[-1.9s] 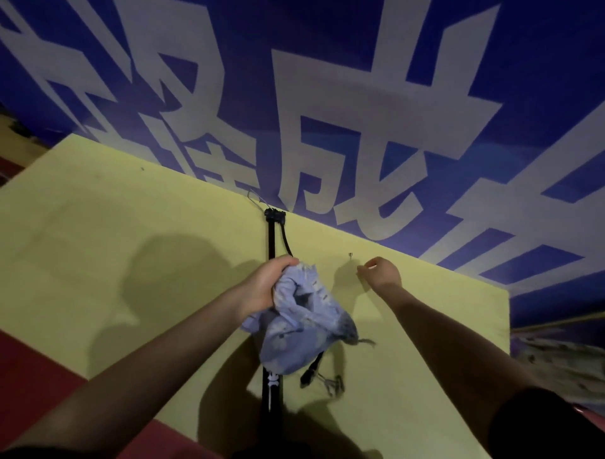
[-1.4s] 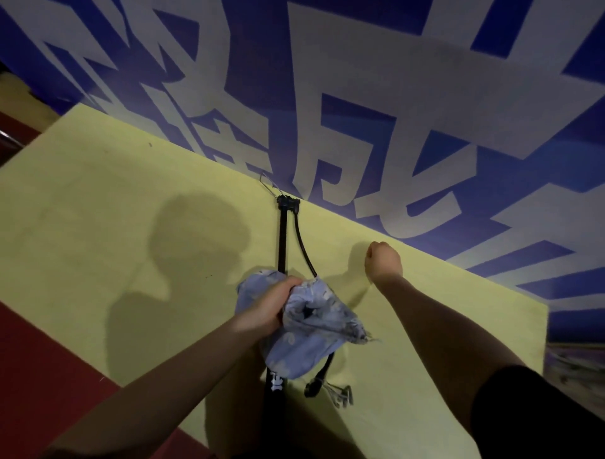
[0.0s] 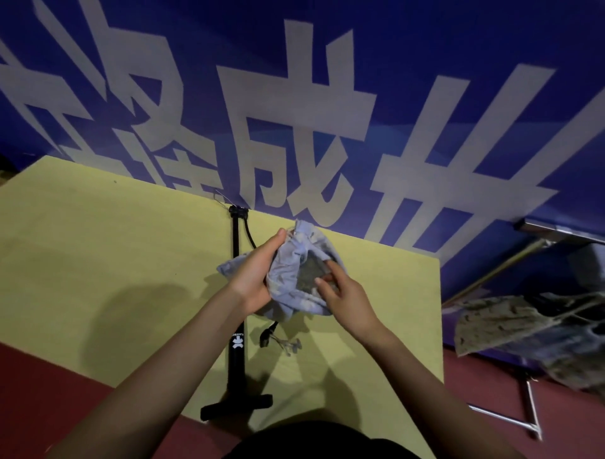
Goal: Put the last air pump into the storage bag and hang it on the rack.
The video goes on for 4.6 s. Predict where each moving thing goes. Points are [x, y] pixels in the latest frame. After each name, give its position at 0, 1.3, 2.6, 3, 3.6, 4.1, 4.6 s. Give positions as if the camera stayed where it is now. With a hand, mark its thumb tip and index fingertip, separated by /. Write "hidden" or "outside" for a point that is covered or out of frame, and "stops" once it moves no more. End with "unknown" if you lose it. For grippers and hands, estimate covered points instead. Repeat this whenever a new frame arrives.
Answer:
light blue floral drawstring bag: [298, 274] [344, 300] [303, 384] stops
black hand air pump with hose: [237, 326] [241, 313] [256, 311] [271, 307] [258, 285] [235, 290] [213, 274]
left hand: [286, 233]/[315, 243] [265, 294]/[251, 280] [251, 319]/[240, 322] [270, 286]/[264, 315] [277, 255]/[261, 282] [240, 268]/[242, 267] [195, 246]/[218, 243]
right hand: [315, 280]/[317, 257] [351, 287]/[356, 278] [373, 238]/[368, 252] [378, 218]/[359, 230] [326, 237]/[324, 245] [296, 266]/[298, 270] [294, 273]/[284, 278]

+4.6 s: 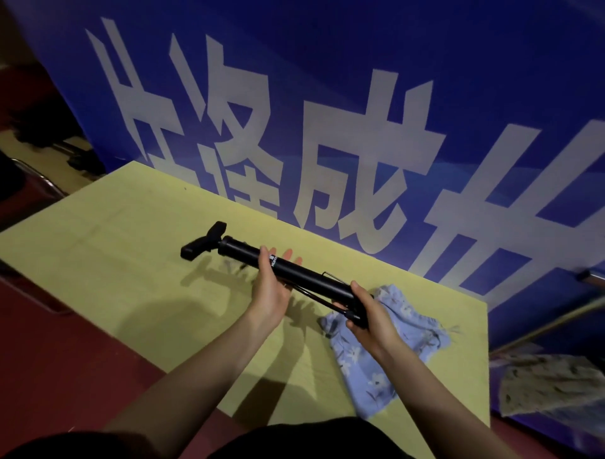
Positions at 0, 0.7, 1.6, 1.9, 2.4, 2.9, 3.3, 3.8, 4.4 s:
black hand air pump with hose: [285, 272] [323, 267] [328, 316] [342, 316] [342, 316] [349, 317] [354, 315] [360, 325] [388, 333]
left hand: [265, 248]/[281, 250] [304, 242]/[313, 241] [293, 225]/[302, 236] [298, 226]/[307, 231] [306, 232]/[302, 254] [314, 237]/[308, 258] [323, 251]/[316, 262] [320, 254]/[321, 266] [351, 245]/[362, 248]
right hand: [350, 287]/[339, 290] [330, 288]/[330, 294] [337, 329]/[338, 348] [349, 325]/[337, 339] [349, 332]/[345, 345] [354, 333]/[360, 347] [362, 333]/[368, 348] [371, 338]/[375, 356] [386, 306]/[368, 325]

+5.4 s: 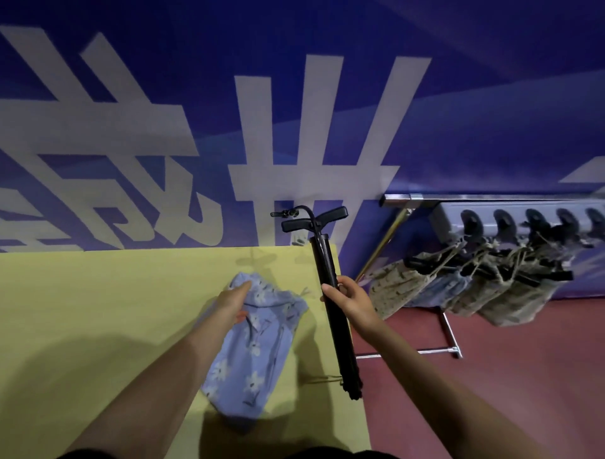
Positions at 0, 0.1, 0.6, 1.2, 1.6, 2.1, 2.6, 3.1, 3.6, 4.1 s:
light blue floral drawstring bag: [253, 348] [253, 345] [241, 345] [194, 394] [192, 411] [168, 416] [150, 426] [137, 430] [131, 410] [99, 419]
black hand air pump with hose: [336, 308] [337, 300] [329, 291] [250, 276] [230, 300] [263, 255] [246, 269] [237, 280] [205, 302] [204, 294]
left hand: [251, 283]/[239, 288] [255, 286]/[242, 287] [220, 302]/[222, 303] [177, 329]/[186, 331] [176, 333]/[175, 342] [175, 327]/[182, 329] [142, 317]/[160, 313] [112, 313]/[127, 307] [140, 293]/[171, 294] [138, 284]/[169, 289]
right hand: [318, 287]/[325, 291] [321, 283]/[329, 285] [320, 269]/[321, 276] [250, 263]/[249, 265] [232, 280]/[228, 286] [267, 244]/[264, 244] [236, 267]/[239, 263] [233, 277]/[233, 274] [185, 317]/[193, 303] [181, 324]/[179, 322]

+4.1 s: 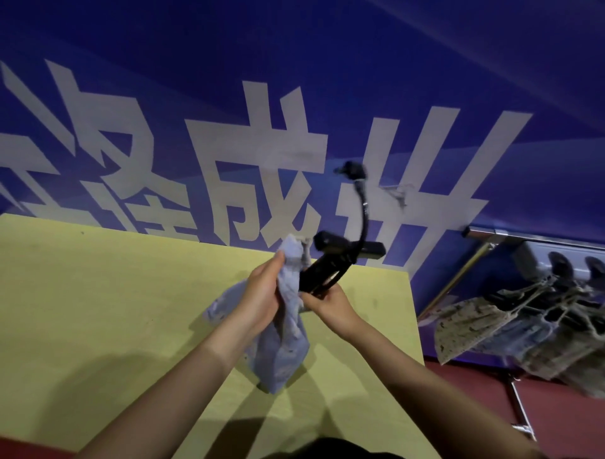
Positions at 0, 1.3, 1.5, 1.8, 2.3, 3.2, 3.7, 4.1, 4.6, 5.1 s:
light blue floral drawstring bag: [274, 326] [298, 345] [295, 326] [298, 297] [293, 312] [290, 309] [286, 305] [291, 311] [292, 314] [302, 311]
black hand air pump with hose: [320, 274] [295, 297] [279, 285] [286, 283] [287, 288] [300, 273] [296, 272] [294, 273] [292, 278] [293, 282]
left hand: [282, 253]/[298, 264] [281, 266]/[284, 264] [266, 260]/[264, 249] [272, 270]/[274, 263] [272, 262]/[276, 271] [254, 260]/[253, 282] [233, 230]/[243, 243] [285, 247]/[283, 244] [276, 248]/[271, 256] [279, 251]/[274, 257]
right hand: [298, 295]/[298, 292] [320, 317]/[318, 323] [331, 286]/[334, 290] [341, 264]/[340, 276] [284, 266]/[280, 240] [299, 252]/[313, 238] [294, 253]/[307, 238] [293, 255]/[301, 235] [304, 287]/[307, 285] [337, 279]/[346, 298]

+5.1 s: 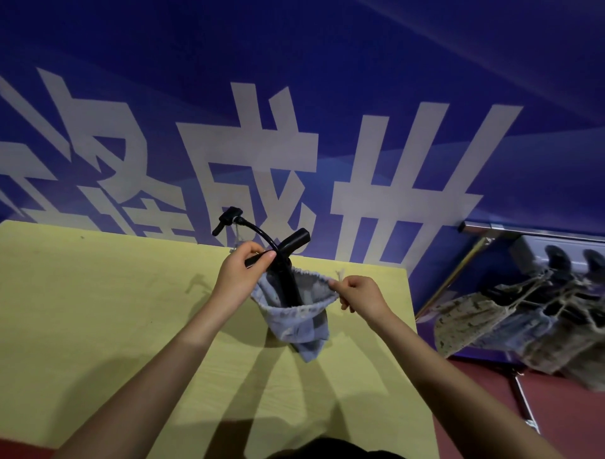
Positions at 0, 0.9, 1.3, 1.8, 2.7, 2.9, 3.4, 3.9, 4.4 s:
light blue floral drawstring bag: [296, 310] [294, 305] [292, 301] [283, 310] [317, 327] [316, 329] [402, 390] outside outside
black hand air pump with hose: [286, 282] [301, 268] [297, 266] [282, 268] [321, 287] [322, 292] [420, 336] outside outside
left hand: [272, 252]/[267, 257] [287, 246]/[288, 256] [264, 233]/[270, 240] [249, 223]/[264, 222] [300, 260]/[317, 248] [300, 261]/[327, 256] [391, 296]/[413, 291] [598, 348]/outside outside
right hand: [331, 278]/[341, 296] [330, 223]/[325, 232] [298, 248]/[316, 258] [287, 250]/[304, 258] [333, 264]/[317, 263] [325, 273]/[310, 269] [441, 301]/[445, 322] outside outside

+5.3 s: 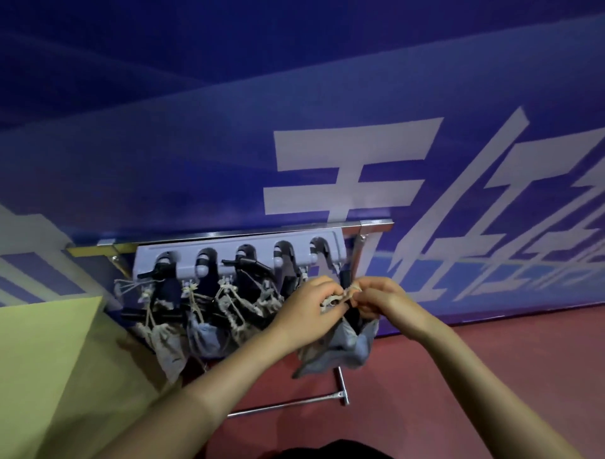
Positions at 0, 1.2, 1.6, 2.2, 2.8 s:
light blue floral drawstring bag: [338, 343] [338, 318] [334, 318] [329, 320] [330, 325]
black hand air pump with hose: [348, 320] [328, 304] [325, 303] [320, 301] [321, 292]
left hand: [346, 303]/[342, 302] [336, 265]/[333, 263] [336, 268]/[332, 266] [330, 269]/[329, 265] [336, 257]/[342, 260]
right hand: [352, 299]/[353, 306] [345, 266]/[345, 268] [343, 269]/[345, 273] [340, 274]/[342, 277] [344, 279]/[344, 285]

